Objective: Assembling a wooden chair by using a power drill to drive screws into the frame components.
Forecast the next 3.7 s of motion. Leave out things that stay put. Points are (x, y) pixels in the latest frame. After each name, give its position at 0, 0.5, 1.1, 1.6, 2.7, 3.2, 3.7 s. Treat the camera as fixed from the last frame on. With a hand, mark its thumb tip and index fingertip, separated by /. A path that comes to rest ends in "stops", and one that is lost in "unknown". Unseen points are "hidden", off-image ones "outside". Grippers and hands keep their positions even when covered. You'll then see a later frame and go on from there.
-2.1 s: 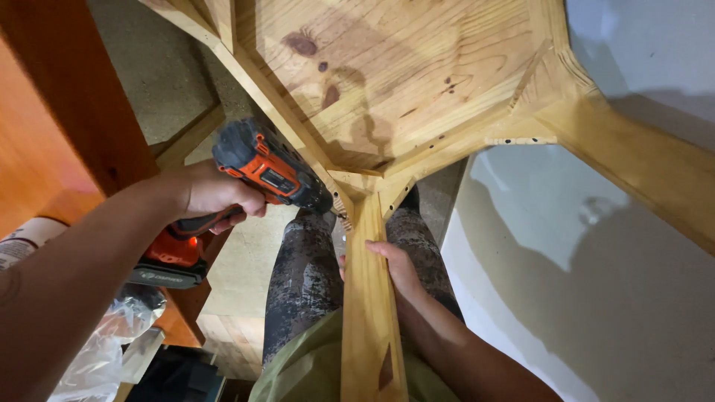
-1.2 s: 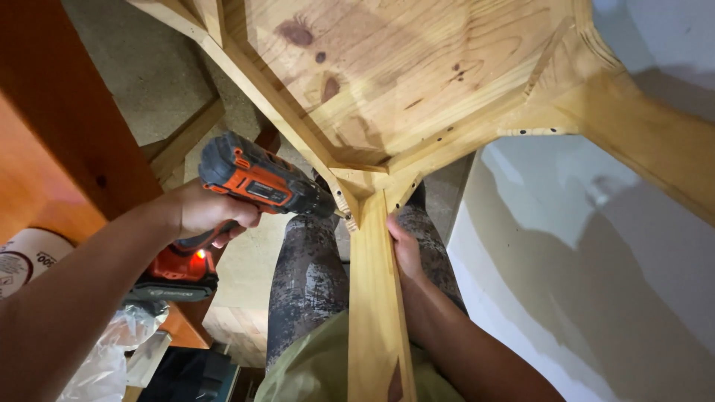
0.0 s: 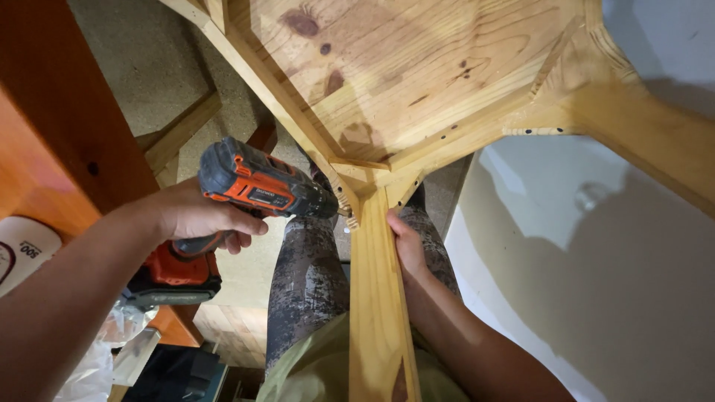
orange and black cordless drill: (250, 188) (248, 186) (229, 185) (211, 212) outside (70, 346) (69, 338)
left hand: (262, 234)/(257, 230) (256, 229)/(246, 233) (232, 228)/(220, 231) (228, 256)/(233, 245) outside (59, 347)/(66, 336) (54, 345)/(70, 331)
right hand: (392, 216)/(373, 220) (393, 212)/(373, 217) (390, 222)/(394, 222) (332, 209)/(332, 205) (117, 168)/(109, 154) (76, 123)/(62, 96) (81, 255)/(101, 243)

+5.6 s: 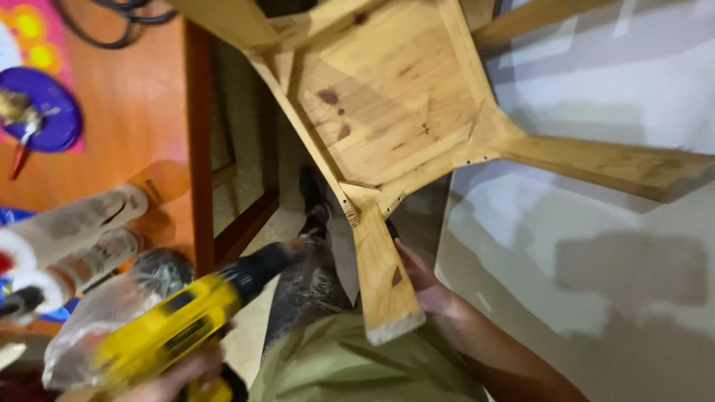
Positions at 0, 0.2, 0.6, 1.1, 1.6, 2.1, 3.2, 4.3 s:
yellow cordless drill: (179, 326) (242, 268) (267, 233) (247, 274) (279, 252) (281, 270) (279, 255) (291, 239)
left hand: (233, 339)/(240, 316) (259, 302)/(268, 289) (269, 266)/(271, 263) (239, 327)/(251, 313) (279, 278)/(287, 253) (276, 284)/(284, 265) (278, 275)/(287, 254) (295, 264)/(296, 249)
right hand: (394, 297)/(390, 244) (390, 241)/(367, 249) (380, 225)/(366, 234) (379, 218)/(365, 227) (381, 220)/(366, 231) (382, 219)/(369, 229) (380, 224)/(367, 232) (378, 228)/(366, 233)

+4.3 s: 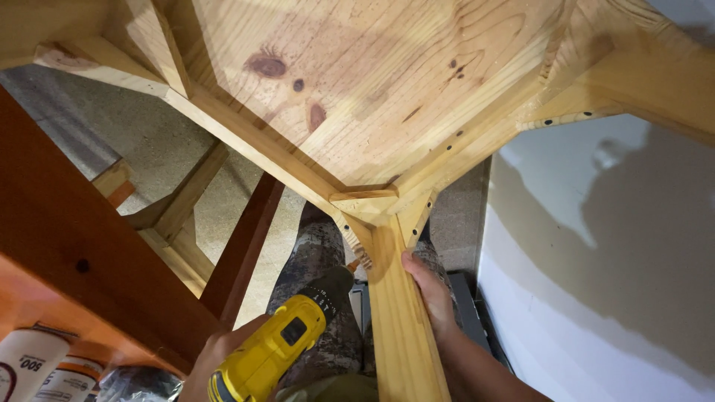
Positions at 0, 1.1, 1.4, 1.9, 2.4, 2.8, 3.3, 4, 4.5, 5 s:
yellow cordless drill: (274, 344) (277, 334) (277, 333) (279, 331) (280, 322) (277, 315) (242, 375) outside outside outside
left hand: (291, 373)/(290, 341) (293, 366)/(291, 340) (290, 366)/(293, 335) (290, 358)/(289, 344) (295, 353)/(290, 318) (292, 351)/(294, 325) outside/(258, 386) outside outside outside
right hand: (406, 257)/(389, 259) (405, 257)/(385, 261) (406, 257)/(386, 258) (404, 259)/(386, 259) (405, 257)/(385, 260) (399, 255)/(388, 250) (419, 242)/(421, 231) (351, 264)/(350, 253) outside outside

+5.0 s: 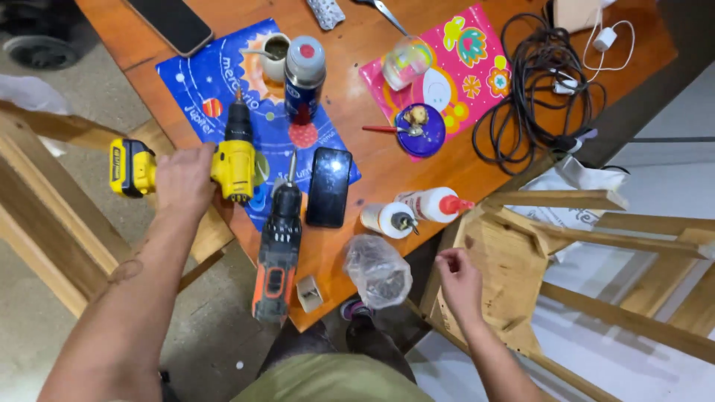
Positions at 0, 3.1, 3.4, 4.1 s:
orange and black cordless drill: (278, 255) (457, 372) (523, 337) (519, 323)
left hand: (207, 182)/(212, 150) outside/(386, 401) (473, 365)/(463, 338) (474, 345)/(460, 329)
right hand: (437, 259)/(438, 257) (442, 325)/(444, 326) (440, 332)/(437, 329) (440, 332)/(435, 328)

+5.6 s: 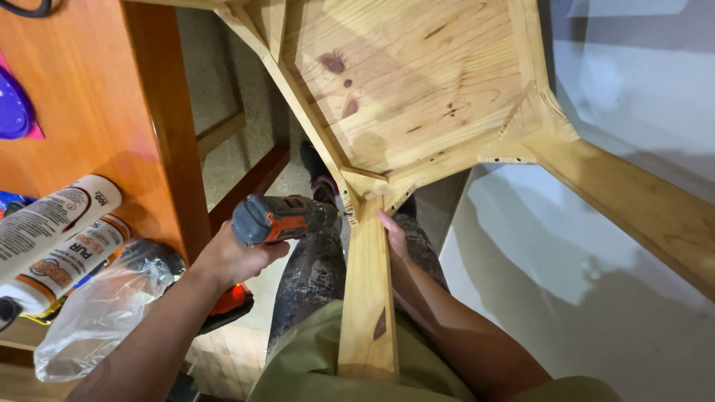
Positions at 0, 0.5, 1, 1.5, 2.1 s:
orange and black cordless drill: (274, 221) (288, 225) (295, 219) (297, 225) (286, 227)
left hand: (297, 250)/(279, 251) (306, 247)/(290, 241) (311, 247)/(299, 232) (310, 252)/(301, 233) (308, 250)/(300, 251)

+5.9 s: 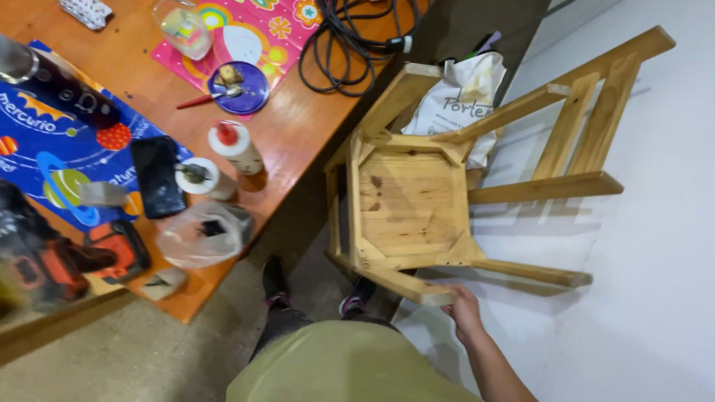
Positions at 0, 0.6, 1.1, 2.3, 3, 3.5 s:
yellow cordless drill: hidden (334, 253) (371, 204) (374, 181) (365, 180) (366, 181)
right hand: (447, 291)/(442, 286) (433, 139)/(436, 130) (387, 87)/(404, 77) (391, 83)/(404, 80) stops

